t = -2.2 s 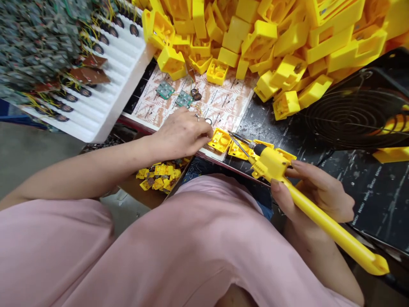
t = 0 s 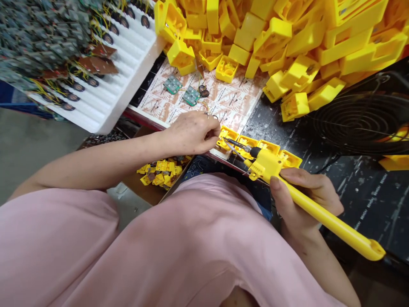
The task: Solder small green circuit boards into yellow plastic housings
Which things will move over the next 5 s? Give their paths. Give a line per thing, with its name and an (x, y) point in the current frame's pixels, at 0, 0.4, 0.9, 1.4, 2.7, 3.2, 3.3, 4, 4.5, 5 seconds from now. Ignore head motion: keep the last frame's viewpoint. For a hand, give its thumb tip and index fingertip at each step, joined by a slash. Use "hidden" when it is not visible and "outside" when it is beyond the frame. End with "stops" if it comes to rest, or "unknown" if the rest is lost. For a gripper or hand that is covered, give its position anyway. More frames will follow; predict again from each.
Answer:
yellow soldering gun: (294, 193) (278, 196) (303, 197) hidden (326, 206) (322, 210) (340, 214) (332, 214) (313, 208) (329, 220)
left hand: (212, 137)/(212, 138) (213, 137)/(212, 138) (214, 137)/(213, 139) (202, 102)/(204, 102) (231, 144)/(227, 147) (232, 143)/(227, 146) (232, 144)/(227, 146) (234, 140)/(231, 144) (235, 136)/(231, 137) (235, 136)/(231, 138)
right hand: (266, 176)/(280, 175) (253, 177)/(259, 186) (270, 177)/(290, 168) unknown

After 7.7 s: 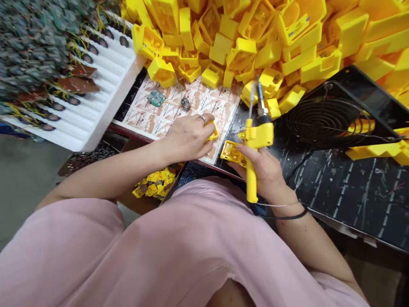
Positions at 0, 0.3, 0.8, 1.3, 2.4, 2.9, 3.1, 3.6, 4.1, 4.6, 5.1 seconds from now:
yellow soldering gun: (257, 141) (264, 142) (269, 151) (280, 152) (323, 178) (275, 201) (276, 205) (272, 200) (289, 197) (281, 196) (269, 197)
yellow plastic housing: (212, 133) (207, 136) (218, 147) stops
brown board with wired speaker: (184, 97) (184, 97) (184, 97) (178, 81) hidden hidden hidden hidden hidden hidden hidden
left hand: (212, 138)/(208, 132) (203, 149)/(215, 121) (208, 131)/(208, 114) (167, 78)/(171, 79) (207, 139)/(207, 141) (208, 140)/(206, 142) (206, 144)/(204, 147) (207, 144)/(203, 146) (208, 143)/(203, 147) (208, 139)/(207, 142) (209, 140)/(208, 142)
right hand: (233, 160)/(231, 145) (238, 157)/(240, 144) (241, 164)/(248, 152) (252, 163)/(257, 151) outside/(358, 172) (252, 183)/(265, 183) (250, 185)/(260, 194) (248, 184)/(255, 190) (262, 177)/(279, 164) (258, 178)/(268, 173) (245, 178)/(256, 187)

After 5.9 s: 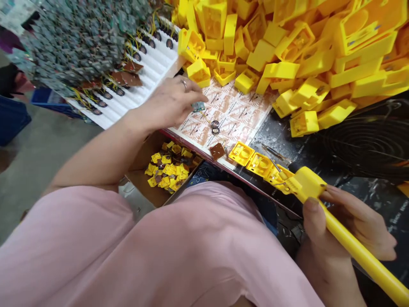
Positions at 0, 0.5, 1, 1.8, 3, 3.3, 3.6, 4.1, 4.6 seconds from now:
yellow soldering gun: (318, 220) (334, 222) (354, 242) (347, 245) (335, 239) (347, 240) (379, 249) (365, 246) (328, 238)
left hand: (197, 108)/(207, 103) (212, 112)/(211, 116) (242, 150)/(242, 152) (244, 151)/(242, 154) (243, 152)/(239, 154) (242, 153)/(240, 153) (242, 152)/(240, 153) (244, 153)/(243, 153) (245, 154)/(243, 155)

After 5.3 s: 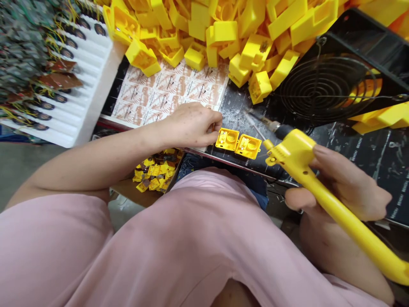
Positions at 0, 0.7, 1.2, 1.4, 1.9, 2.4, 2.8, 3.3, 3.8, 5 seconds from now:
yellow soldering gun: (320, 189) (253, 124) (253, 125) (252, 125) (255, 130) (265, 161) (276, 195) (302, 200) (329, 193) (262, 129)
yellow plastic housing: (249, 147) (241, 148) (240, 147) (239, 148) (240, 147) (246, 146) (246, 146) (246, 146) (246, 146) (238, 140)
left hand: (212, 133)/(213, 134) (205, 128)/(201, 135) (204, 130)/(199, 136) (203, 124)/(199, 135) (213, 130)/(211, 134) (215, 133)/(209, 134) (214, 131)/(209, 134) (215, 133)/(208, 136) (217, 136)/(226, 114) (202, 95)/(206, 95)
right hand: (281, 184)/(305, 144) (228, 149)/(229, 133) (226, 147)/(227, 131) (225, 147)/(229, 132) (225, 150)/(231, 135) unknown

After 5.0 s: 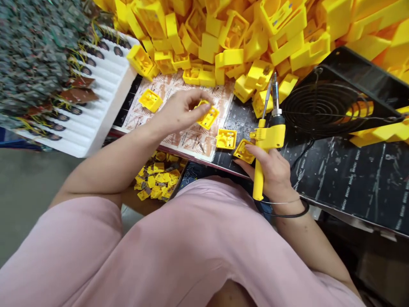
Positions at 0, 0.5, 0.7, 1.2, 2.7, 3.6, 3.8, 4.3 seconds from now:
yellow soldering gun: (267, 142) (280, 143) (288, 146) (308, 151) (256, 136) (257, 139) (261, 139) (264, 140)
yellow plastic housing: (226, 139) (224, 133) (230, 131) (229, 191) (229, 149) (226, 151) (232, 152) (230, 150)
yellow plastic housing: (245, 152) (255, 152) (258, 154) (268, 157) (246, 157) (247, 157) (251, 158) (250, 158)
yellow plastic housing: (207, 115) (204, 120) (203, 121) (200, 126) (213, 141) (217, 143) stops
yellow plastic housing: (151, 101) (151, 101) (151, 101) (151, 101) (151, 101) (180, 119) (183, 123) (203, 135)
left hand: (211, 110)/(213, 109) (222, 139)/(232, 125) (232, 143)/(244, 113) (228, 187)/(240, 181) (216, 150)/(221, 119) (180, 131)/(186, 110) (179, 131)/(178, 116) (195, 133)/(201, 108)
right hand: (239, 157)/(243, 145) (247, 158)/(254, 147) (250, 158)/(258, 148) (258, 164)/(275, 151) (236, 156)/(234, 142) (238, 154)/(237, 140) (240, 153)/(239, 140) (241, 150)/(242, 139)

